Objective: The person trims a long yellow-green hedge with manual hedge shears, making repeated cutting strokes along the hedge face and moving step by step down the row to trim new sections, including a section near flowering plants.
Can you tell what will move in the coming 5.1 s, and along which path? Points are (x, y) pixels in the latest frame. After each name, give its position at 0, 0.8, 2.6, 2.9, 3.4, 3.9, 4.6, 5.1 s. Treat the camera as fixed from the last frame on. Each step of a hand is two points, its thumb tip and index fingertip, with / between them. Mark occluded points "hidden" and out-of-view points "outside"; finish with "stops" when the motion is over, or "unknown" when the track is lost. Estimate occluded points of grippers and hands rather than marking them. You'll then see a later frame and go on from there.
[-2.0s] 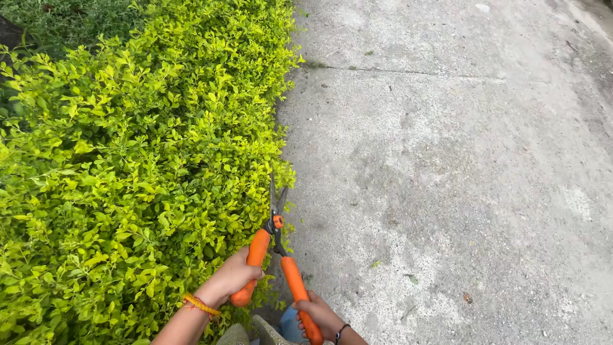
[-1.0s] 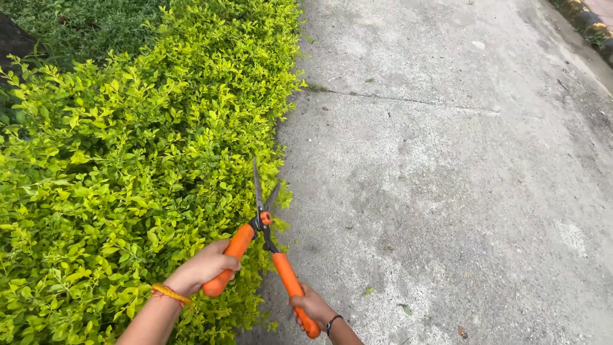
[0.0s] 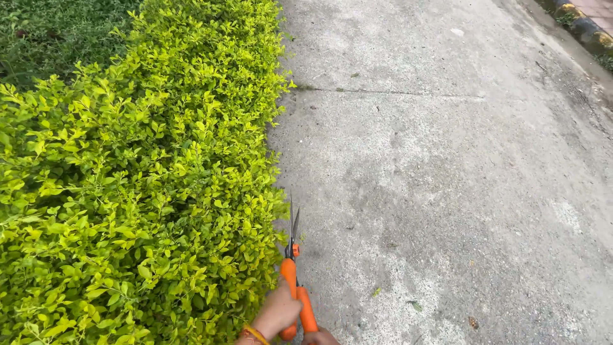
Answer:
orange-handled hedge shears: (293, 251) (278, 223) (266, 221) (269, 206) (232, 234) (224, 217) (199, 152) (161, 150)
left hand: (296, 300)/(284, 275) (275, 272)/(265, 252) (276, 302)/(253, 268) (272, 298)/(253, 258) (216, 338)/(196, 310) (201, 313)/(184, 285) (188, 231)/(172, 208) (136, 227)/(133, 209)
right hand: (305, 337)/(304, 335) (286, 311)/(285, 307) (277, 299)/(269, 289) (284, 296)/(281, 284) (297, 285)/(298, 275) (285, 273)/(288, 263) (235, 219)/(242, 213) (229, 200)/(231, 194)

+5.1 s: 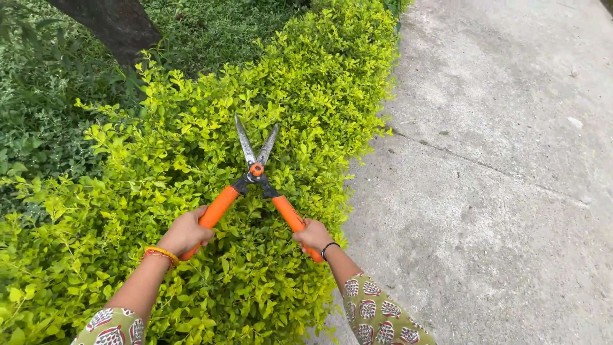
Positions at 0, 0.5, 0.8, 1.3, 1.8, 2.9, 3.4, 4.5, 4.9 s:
orange-handled hedge shears: (257, 170) (251, 147) (241, 182) (221, 151) (216, 202) (210, 185) (205, 197) (194, 202) (218, 188)
left hand: (211, 236)/(214, 215) (231, 223)/(218, 195) (185, 263)/(182, 229) (211, 240)/(192, 212) (198, 307)/(185, 275) (192, 284)/(178, 254) (225, 304)/(200, 280) (173, 320)/(159, 285) (213, 291)/(196, 260)
right hand: (295, 238)/(297, 231) (268, 222)/(275, 216) (304, 240)/(307, 231) (244, 232)/(251, 223) (294, 241)/(297, 232) (274, 244)/(276, 233) (282, 251)/(287, 239) stops

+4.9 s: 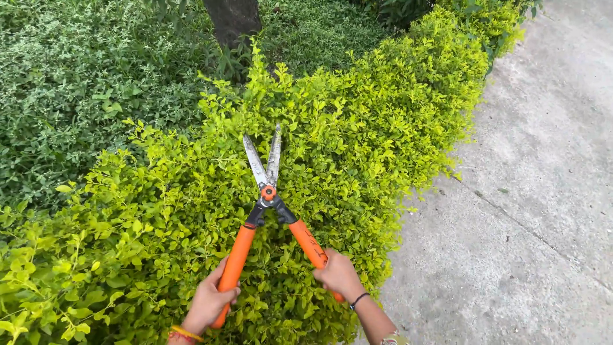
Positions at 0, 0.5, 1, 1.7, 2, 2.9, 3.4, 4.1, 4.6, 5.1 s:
orange-handled hedge shears: (268, 193) (260, 163) (265, 218) (261, 214) (262, 224) (257, 255) (251, 286) (272, 301) (287, 278) (202, 330)
left hand: (239, 293)/(230, 257) (244, 257)/(230, 224) (247, 320)/(232, 286) (239, 309)/(229, 272) (249, 323)/(237, 284) outside/(213, 326) outside/(190, 343) outside outside/(237, 334) outside
right hand: (316, 272)/(320, 262) (283, 250)/(290, 239) (288, 312)/(295, 301) (299, 292)/(305, 277) (283, 312)/(290, 298) outside/(307, 335) outside outside outside outside

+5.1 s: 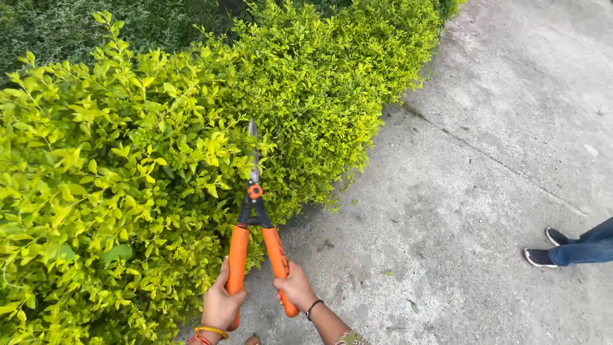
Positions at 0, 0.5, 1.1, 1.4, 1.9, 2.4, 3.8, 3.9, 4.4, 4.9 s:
orange-handled hedge shears: (254, 192) (256, 253) (184, 202) (189, 243) (180, 222) (163, 202) (156, 234) (153, 221) (146, 212) (158, 270)
left hand: (244, 290)/(227, 256) outside/(196, 328) (193, 325)/(168, 286) outside/(138, 325) (140, 339)/(138, 290) (144, 321)/(140, 270) outside/(161, 301) (172, 333)/(163, 288) (147, 333)/(137, 286) outside/(133, 339)
right hand: (279, 282)/(284, 271) (324, 337)/(323, 323) (235, 308)/(241, 292) (284, 319)/(287, 303) (230, 318)/(238, 305) (199, 307)/(210, 297) (199, 344)/(218, 325) (197, 326)/(215, 308) (179, 324)/(196, 300) outside

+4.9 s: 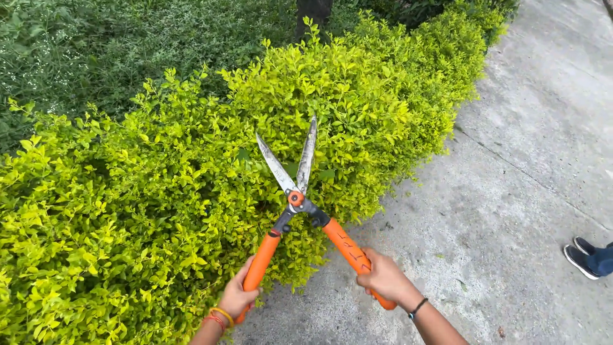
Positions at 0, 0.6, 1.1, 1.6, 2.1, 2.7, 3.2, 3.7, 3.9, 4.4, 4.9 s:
orange-handled hedge shears: (295, 198) (303, 201) (292, 184) (281, 175) (267, 168) (264, 140) (262, 165) (312, 176) (313, 152) (333, 142) (339, 128)
left hand: (262, 294)/(255, 258) (312, 295)/(306, 278) (286, 273)/(281, 259) (291, 259)/(284, 251) (265, 257)/(259, 246) (278, 216)/(270, 211) (248, 255)/(242, 239) (277, 260)/(272, 241) (288, 234)/(279, 217) (277, 204)/(273, 187) (304, 188)/(292, 176)
right hand: (359, 281)/(359, 264) (348, 285)/(356, 265) (336, 259)/(341, 242) (314, 244)/(320, 231) (323, 225)/(325, 211) (298, 200)/(304, 189) (329, 219)/(326, 200) (348, 259)/(351, 245) (330, 236)/(336, 224) (345, 231)/(346, 216) (330, 204)/(335, 199)

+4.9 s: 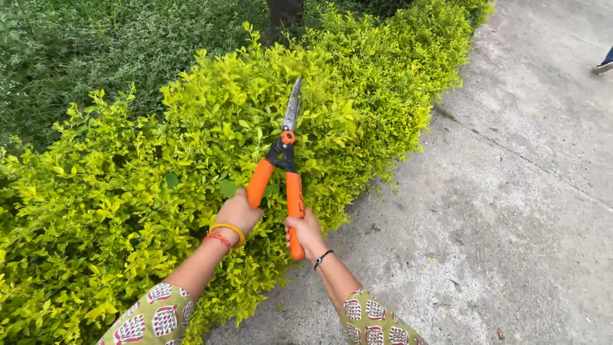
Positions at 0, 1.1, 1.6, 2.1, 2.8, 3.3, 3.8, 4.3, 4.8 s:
orange-handled hedge shears: (287, 138) (316, 149) (339, 171) (325, 158) (327, 169) (314, 161) (313, 160) (321, 145) (328, 163)
left hand: (256, 209)/(243, 197) (287, 227)/(274, 208) (287, 222)/(291, 204) (303, 211)/(297, 199) (294, 201)/(291, 196) (299, 211)/(291, 202) (292, 215)/(286, 193) (309, 196)/(303, 183) (309, 218)/(301, 191)
right hand: (287, 221)/(293, 214) (307, 240)/(309, 226) (342, 265)/(346, 244) (310, 238)/(311, 234) (319, 252)/(322, 247) (306, 243)/(308, 239) (304, 239)/(306, 236) (312, 217)/(315, 218) (310, 236)/(311, 236)

